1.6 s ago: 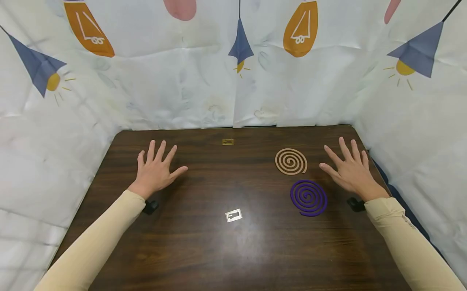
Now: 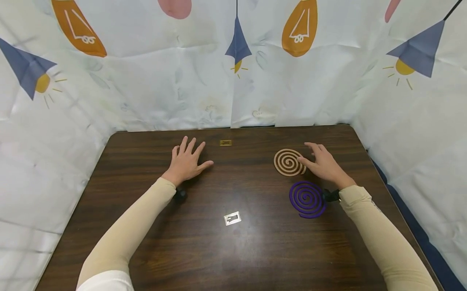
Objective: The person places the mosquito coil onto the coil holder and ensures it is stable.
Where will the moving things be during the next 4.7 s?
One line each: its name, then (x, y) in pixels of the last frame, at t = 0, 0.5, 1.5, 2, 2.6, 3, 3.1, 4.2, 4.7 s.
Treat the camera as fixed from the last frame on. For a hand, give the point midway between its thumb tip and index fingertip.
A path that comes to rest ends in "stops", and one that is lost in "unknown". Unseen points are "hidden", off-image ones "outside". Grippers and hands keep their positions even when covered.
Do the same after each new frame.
right hand: (297, 151) (291, 154) (290, 158) (289, 159) (289, 160) (290, 159) (291, 159) (284, 158) (280, 152)

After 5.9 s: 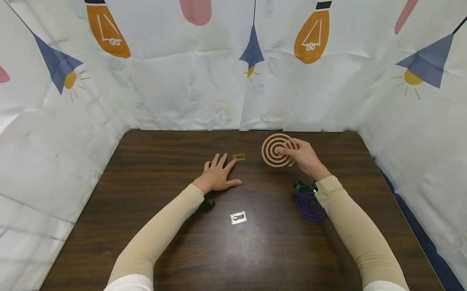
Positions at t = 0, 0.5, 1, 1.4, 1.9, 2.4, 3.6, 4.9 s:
tan mosquito coil: (278, 150) (270, 149) (265, 150) (261, 149) (256, 150) (254, 150) (248, 154) (248, 155)
right hand: (273, 147) (265, 145) (259, 145) (254, 145) (250, 145) (248, 145) (242, 149) (242, 152)

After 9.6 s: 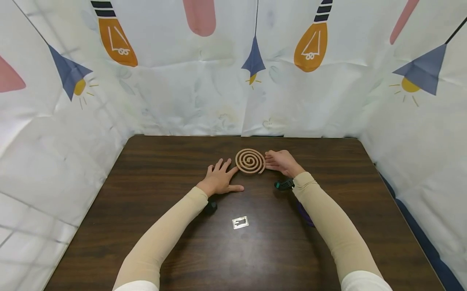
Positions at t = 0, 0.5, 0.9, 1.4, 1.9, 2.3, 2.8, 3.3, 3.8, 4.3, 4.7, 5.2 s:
right hand: (260, 154) (263, 156) (270, 156) (276, 156) (283, 158) (288, 162) (298, 172) (311, 180) (320, 190) (318, 196) (315, 199) (315, 201)

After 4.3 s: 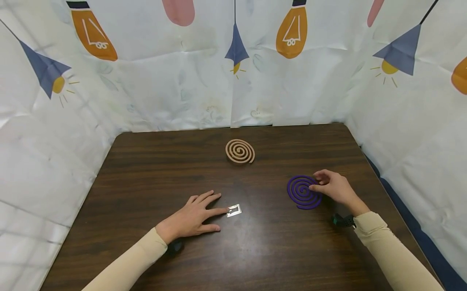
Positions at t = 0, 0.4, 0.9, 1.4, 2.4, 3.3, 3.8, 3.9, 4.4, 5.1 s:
purple mosquito coil: (305, 192) (305, 192) (304, 193) (304, 194) (303, 189) (300, 187) (295, 187) (294, 187) (291, 185) (280, 186)
silver coil holder: (233, 210) (233, 208) (232, 206) (231, 204) (234, 200) stops
right hand: (306, 182) (304, 185) (304, 187) (302, 188) (300, 183) (294, 181) (289, 180) (288, 180) (287, 176) (273, 180)

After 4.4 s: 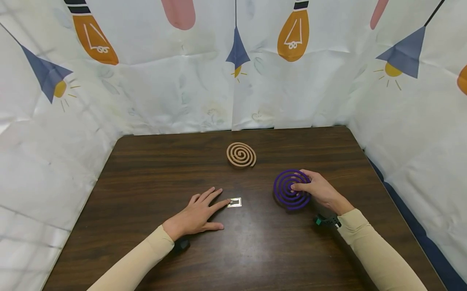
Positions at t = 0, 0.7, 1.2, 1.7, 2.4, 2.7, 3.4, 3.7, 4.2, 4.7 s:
purple mosquito coil: (293, 189) (282, 190) (271, 191) (260, 193) (248, 196) (244, 198) (240, 201) stops
right hand: (289, 180) (274, 184) (263, 185) (251, 189) (238, 193) (235, 194) stops

